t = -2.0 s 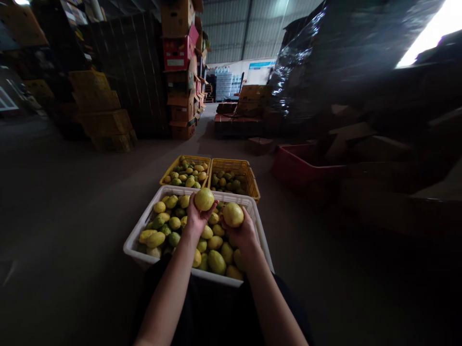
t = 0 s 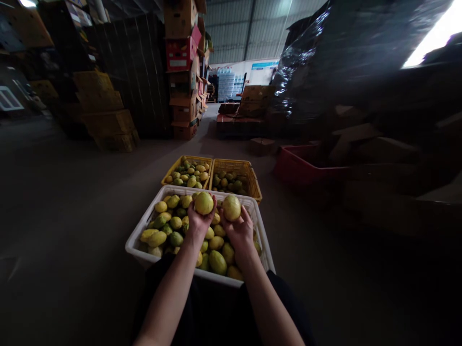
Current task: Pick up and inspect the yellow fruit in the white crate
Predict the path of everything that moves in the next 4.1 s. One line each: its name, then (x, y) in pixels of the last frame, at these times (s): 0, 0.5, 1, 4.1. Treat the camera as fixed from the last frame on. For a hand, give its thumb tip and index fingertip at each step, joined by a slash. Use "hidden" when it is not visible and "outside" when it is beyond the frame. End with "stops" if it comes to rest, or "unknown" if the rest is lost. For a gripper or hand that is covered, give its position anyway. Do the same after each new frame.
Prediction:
round yellow lemon: (204, 203) (212, 225) (200, 226) hidden
large yellow-green lemon: (231, 208) (243, 211) (258, 217) hidden
left hand: (196, 198)/(202, 191) (206, 216)/(211, 217) (198, 208)/(204, 208) (183, 233)/(180, 231)
right hand: (237, 204)/(235, 201) (246, 206)/(244, 204) (260, 211)/(260, 208) (226, 226)/(224, 217)

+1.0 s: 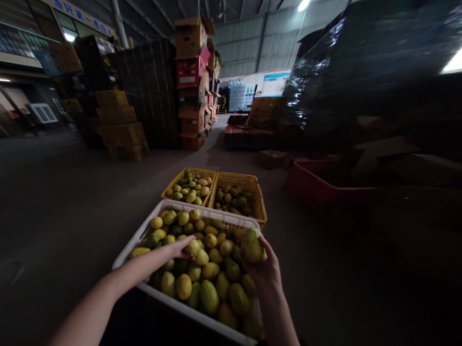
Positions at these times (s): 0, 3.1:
left hand: (191, 228)/(198, 227) (171, 255)/(170, 251)
right hand: (255, 239)/(255, 235) (222, 249)/(221, 238)

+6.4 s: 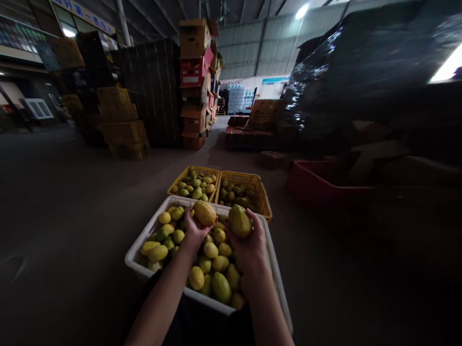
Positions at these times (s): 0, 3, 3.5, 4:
oval yellow lemon: (204, 212) (204, 216) (211, 218) (211, 223)
left hand: (192, 205)/(201, 202) (197, 210)/(203, 207) (203, 207)/(208, 208) (205, 207)/(212, 203)

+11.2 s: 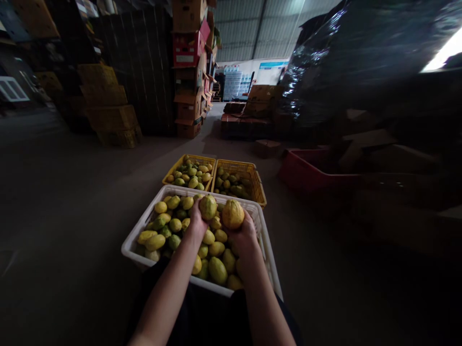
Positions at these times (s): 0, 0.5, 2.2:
large wrinkled yellow lemon: hidden (247, 219) (233, 213)
left hand: (201, 196)/(206, 195) (209, 202)/(215, 197) (192, 196)/(208, 198)

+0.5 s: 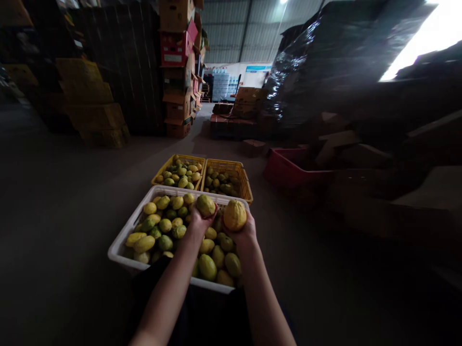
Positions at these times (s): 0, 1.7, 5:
oval yellow lemon: (206, 206) (190, 202) hidden
large wrinkled yellow lemon: (235, 215) (222, 210) (223, 233)
left hand: (199, 200)/(204, 195) (182, 195)/(197, 197) (197, 265)/(193, 262)
right hand: (238, 206)/(234, 206) (228, 203)/(224, 203) (223, 218)/(222, 218)

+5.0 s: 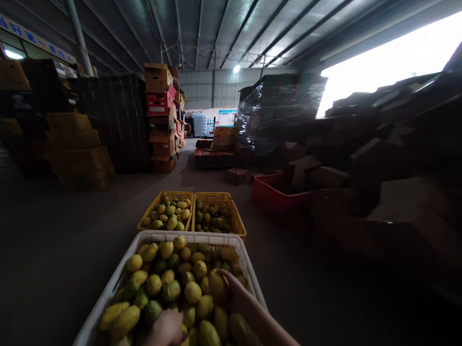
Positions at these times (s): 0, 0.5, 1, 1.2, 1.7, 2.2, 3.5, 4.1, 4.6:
ridged yellow-green lemon: hidden hidden hidden hidden hidden (188, 291) (201, 285) (193, 251) (198, 258)
large green lemon: hidden hidden hidden hidden hidden hidden (238, 267) (222, 268) (218, 263)
left hand: (192, 341)/(186, 337) (181, 284)/(173, 282) (181, 267)/(179, 276) (183, 288)/(177, 283) (194, 267)/(190, 263) (196, 288)/(191, 287) (192, 277)/(194, 266) (184, 238)/(192, 229) (187, 240)/(194, 235)
right hand: (215, 265)/(215, 265) (225, 277)/(229, 279) (207, 329)/(206, 312) (215, 322)/(212, 306) (211, 300)/(211, 271) unknown

